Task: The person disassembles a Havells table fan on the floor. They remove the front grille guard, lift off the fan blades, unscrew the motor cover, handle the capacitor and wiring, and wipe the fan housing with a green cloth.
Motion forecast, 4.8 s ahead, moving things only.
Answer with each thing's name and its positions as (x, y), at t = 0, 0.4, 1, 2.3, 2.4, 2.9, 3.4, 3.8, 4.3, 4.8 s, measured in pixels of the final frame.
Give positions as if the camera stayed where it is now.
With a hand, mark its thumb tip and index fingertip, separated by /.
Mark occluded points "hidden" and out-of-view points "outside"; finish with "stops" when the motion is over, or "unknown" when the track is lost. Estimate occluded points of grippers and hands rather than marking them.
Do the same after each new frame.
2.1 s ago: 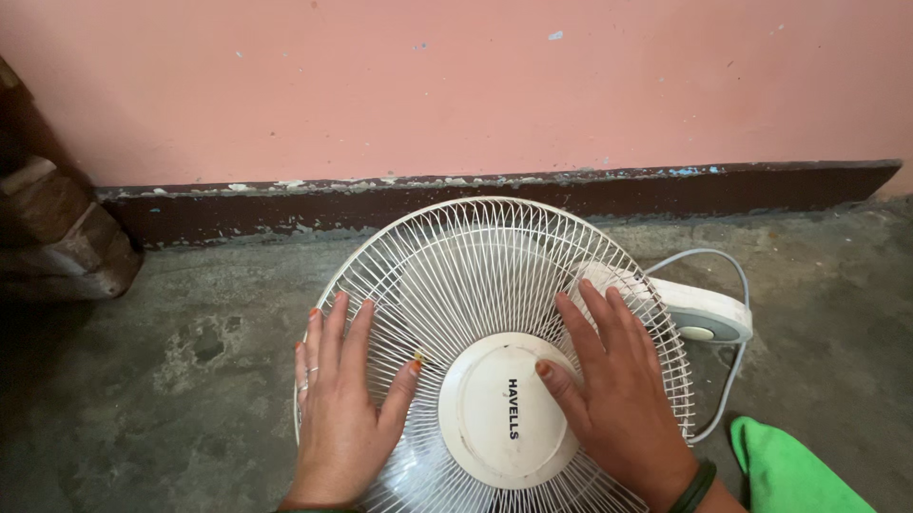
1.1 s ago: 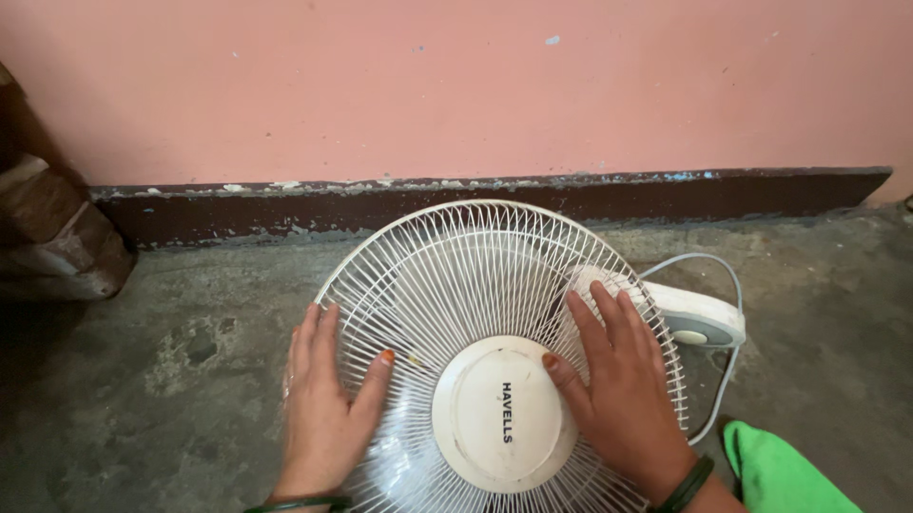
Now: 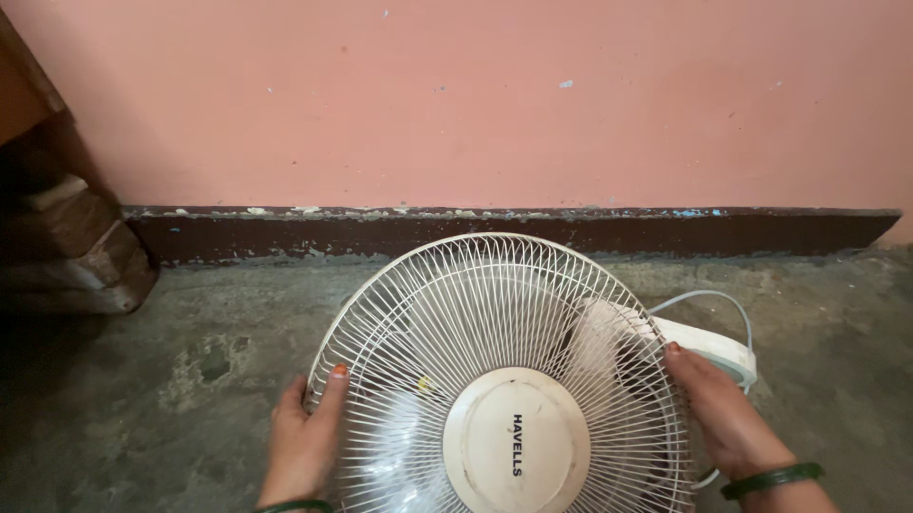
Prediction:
white wire front grille with Havells badge: (509, 427) (479, 425) (448, 421) (474, 413) (481, 418) (481, 415) (490, 419) (492, 389) stops
white table fan body with blades and rear guard: (535, 410) (521, 406) (508, 411) (539, 405) (546, 410) (539, 399) (565, 412) (560, 390) (552, 389) (551, 383)
thin cream plastic grille rim ring: (496, 416) (482, 413) (470, 412) (499, 403) (506, 408) (498, 403) (520, 410) (521, 391) stops
left hand: (341, 371)/(314, 379) (493, 438)/(421, 356) (531, 490)/(465, 379) outside/(599, 396) outside/(597, 389) outside/(631, 366) outside/(623, 372) outside/(624, 321) (656, 512)/(614, 319) (661, 507)/(610, 323)
right hand: (673, 347)/(647, 352) (649, 351)/(647, 338) (632, 380)/(623, 364) (659, 425)/(662, 395) (664, 418)/(663, 393) (654, 402)/(663, 372) (653, 414)/(671, 388) (668, 437)/(679, 419) (672, 429)/(686, 404) (661, 432)/(672, 397)

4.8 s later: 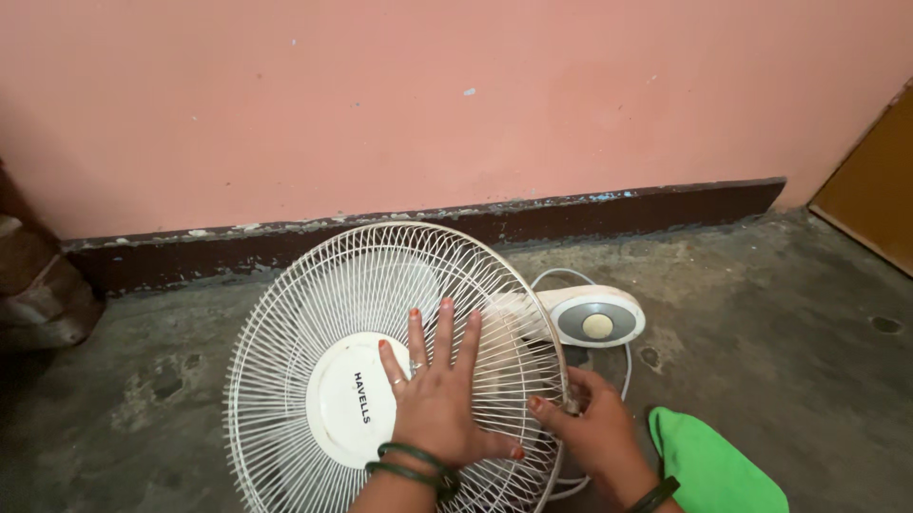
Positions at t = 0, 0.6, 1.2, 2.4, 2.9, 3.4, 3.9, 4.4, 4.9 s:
white wire front grille with Havells badge: (378, 392) (399, 406) (387, 396) (399, 406) (385, 408) (359, 392) (338, 404) (357, 406) (340, 409)
white table fan body with blades and rear guard: (431, 373) (439, 379) (456, 382) (434, 392) (416, 392) (376, 379) (353, 388) (366, 394) (349, 397)
thin cream plastic grille rim ring: (399, 382) (407, 390) (417, 385) (408, 393) (391, 396) (354, 384) (333, 394) (347, 402) (331, 405)
left hand: (515, 467)/(470, 314) (534, 491)/(510, 339) (534, 386)/(459, 289) (560, 430)/(506, 324) (515, 419)/(470, 329) (340, 385)/(266, 331) (318, 354)/(251, 318) (205, 357)/(232, 369) (200, 351)/(206, 368)
right hand: (531, 403)/(549, 372) (540, 359)/(556, 340) (537, 336)/(570, 321) (510, 305)/(523, 295) (493, 306)/(504, 299) (360, 256)/(404, 245) (352, 266)/(377, 260) (298, 270)/(346, 267) (295, 273)/(334, 274)

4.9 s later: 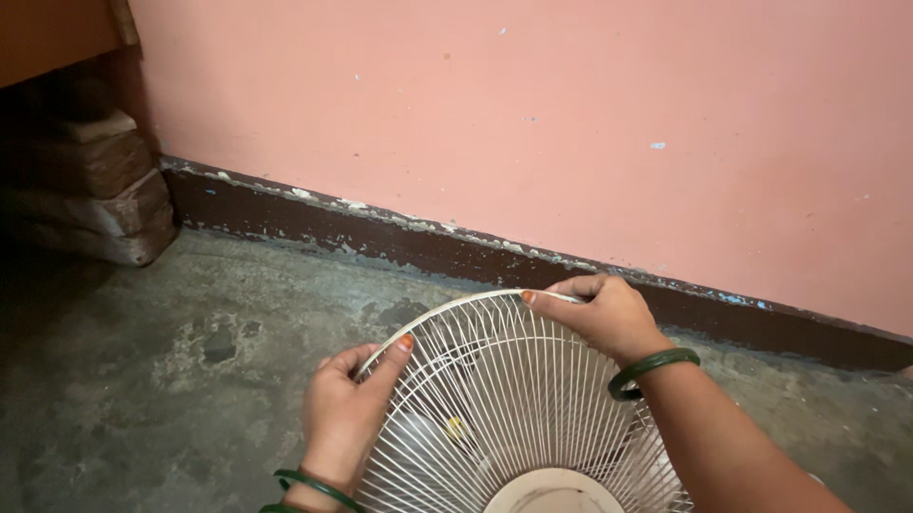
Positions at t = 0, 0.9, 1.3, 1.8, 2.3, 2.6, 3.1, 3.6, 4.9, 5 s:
white wire front grille with Havells badge: (539, 477) (542, 470) (547, 475) (538, 475) (543, 485) (538, 491) (542, 472) (543, 490) (571, 464) (568, 470)
white table fan body with blades and rear guard: (553, 467) (552, 461) (556, 466) (547, 467) (549, 476) (531, 486) (523, 472) (523, 490) (549, 478) (550, 485)
thin cream plastic grille rim ring: (528, 467) (527, 463) (530, 471) (522, 470) (526, 478) (507, 488) (523, 470) (517, 488) (536, 469) (535, 474)
left hand: (404, 345)/(383, 357) (378, 354)/(399, 386) (395, 364)/(415, 386) (382, 350)/(408, 383) (382, 355)/(405, 397) (354, 397)/(382, 423) (369, 375)/(394, 407) (357, 399)/(389, 418) (371, 406)/(400, 420) (366, 410)/(399, 415)
right hand: (533, 302)/(550, 313) (505, 291)/(532, 329) (480, 312)/(489, 318) (430, 305)/(461, 328) (433, 308)/(463, 330) (460, 305)/(472, 317) (395, 340)/(406, 333) (400, 346)/(429, 349) (369, 483)/(376, 402) outside/(361, 403)

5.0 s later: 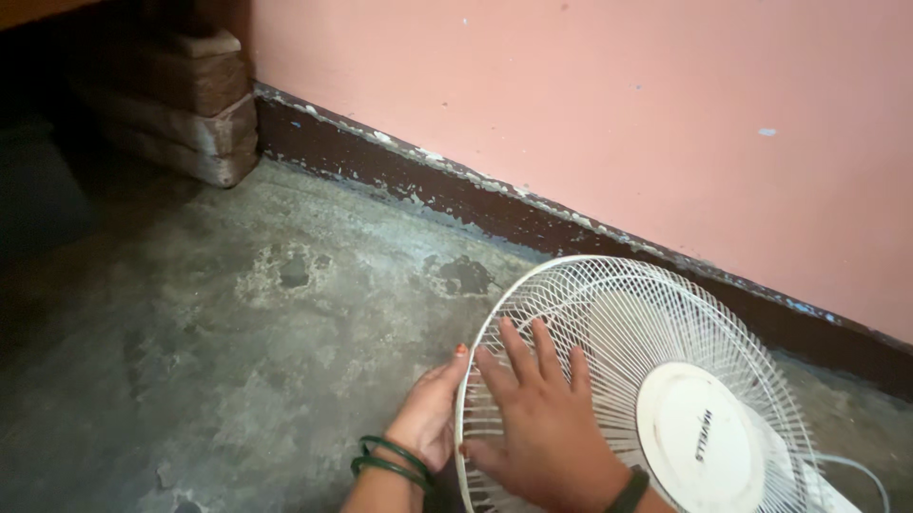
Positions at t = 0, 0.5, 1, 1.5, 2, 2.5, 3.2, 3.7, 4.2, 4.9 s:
white wire front grille with Havells badge: (671, 427) (684, 427) (702, 431) (711, 408) (745, 408) (759, 405) (746, 406) (737, 403) (727, 398) (721, 390)
white table fan body with blades and rear guard: (651, 439) (686, 479) (726, 505) (748, 497) (792, 494) (819, 494) (805, 493) (807, 492) (801, 483) (796, 478)
thin cream plastic grille rim ring: (635, 427) (667, 473) (709, 495) (755, 495) (825, 494) (859, 484) (834, 478) (830, 473) (827, 466) (823, 454)
left hand: (459, 351)/(487, 361) (476, 398)/(494, 407) (495, 413)/(514, 435) (563, 424)/(565, 415) (615, 490)/(626, 436) (628, 468)/(579, 381) (608, 416)/(611, 422) (611, 419)/(595, 420) (645, 445)/(624, 429) (578, 398)/(585, 407)
right hand: (464, 442)/(476, 340) outside/(515, 415) outside/(506, 442) outside/(613, 473) outside/(687, 500) outside/(701, 491) outside outside outside outside

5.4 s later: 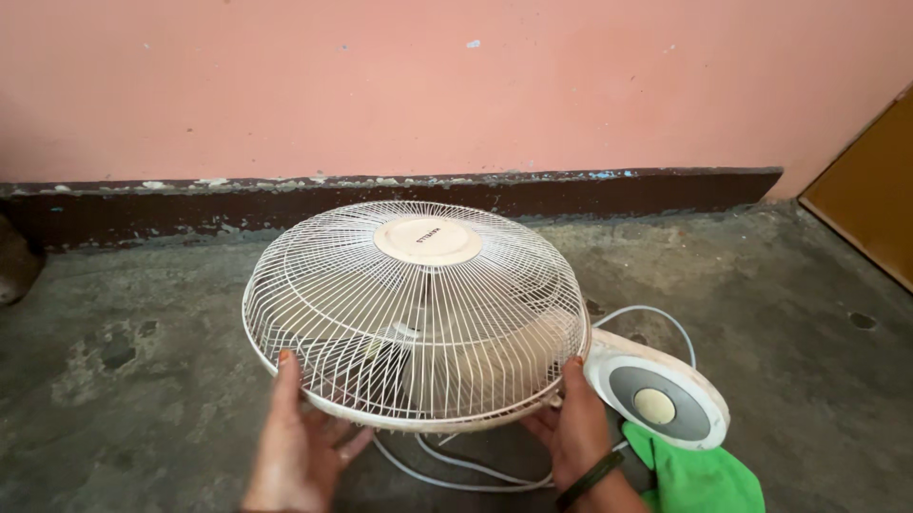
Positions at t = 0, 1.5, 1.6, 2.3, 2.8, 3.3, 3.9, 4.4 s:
white wire front grille with Havells badge: (421, 296) (415, 299) (417, 306) (395, 300) (390, 287) (373, 247) outside outside
white table fan body with blades and rear guard: (456, 342) (438, 356) (436, 361) (418, 339) stops
thin cream plastic grille rim ring: (417, 322) (402, 328) (402, 335) (380, 322) stops
left hand: (289, 359)/(319, 364) (237, 338)/(231, 307) (208, 309)/(234, 318) (214, 324)/(196, 300) (198, 325)/(164, 304) (150, 303)/(143, 301) outside outside
right hand: (576, 366)/(556, 362) (580, 350)/(582, 313) (590, 326)/(580, 320) (537, 310)/(564, 308) (552, 300)/(532, 312) (567, 273)/(564, 281) outside/(19, 307) outside

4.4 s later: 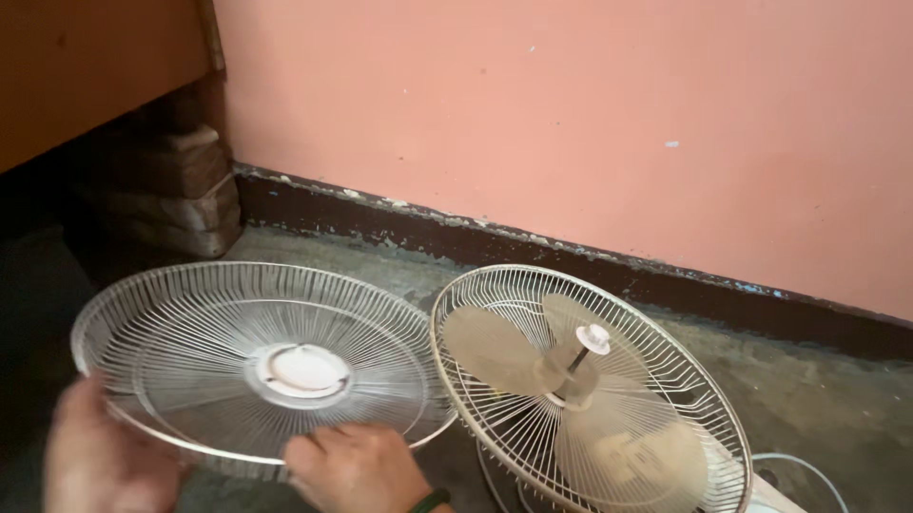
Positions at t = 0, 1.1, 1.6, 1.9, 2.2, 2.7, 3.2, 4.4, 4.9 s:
white wire front grille with Havells badge: (285, 363) (338, 389) stops
white table fan body with blades and rear guard: (599, 410) (598, 415) (595, 425) (587, 429) (575, 432) (581, 428) (596, 424) (614, 392) (608, 404)
thin cream plastic grille rim ring: (589, 395) (586, 399) (585, 409) (574, 416) (562, 420) (567, 416) (584, 409) (599, 362) (597, 370)
left hand: (90, 371)/(139, 362) (448, 375)/(452, 378) (444, 400)/(432, 409) (433, 408)/(426, 421) (413, 430)/(388, 421) (421, 400)/(416, 422) (445, 376)/(443, 397) (597, 422)/(597, 379) (569, 414)/(552, 391)
right hand: (307, 483)/(322, 467) (536, 489)/(544, 477) (599, 480)/(607, 457) (752, 491)/(757, 500) (758, 487)/(754, 482) (697, 508)/(723, 466) outside/(576, 498) (655, 445)/(649, 409) (623, 435)/(631, 431)

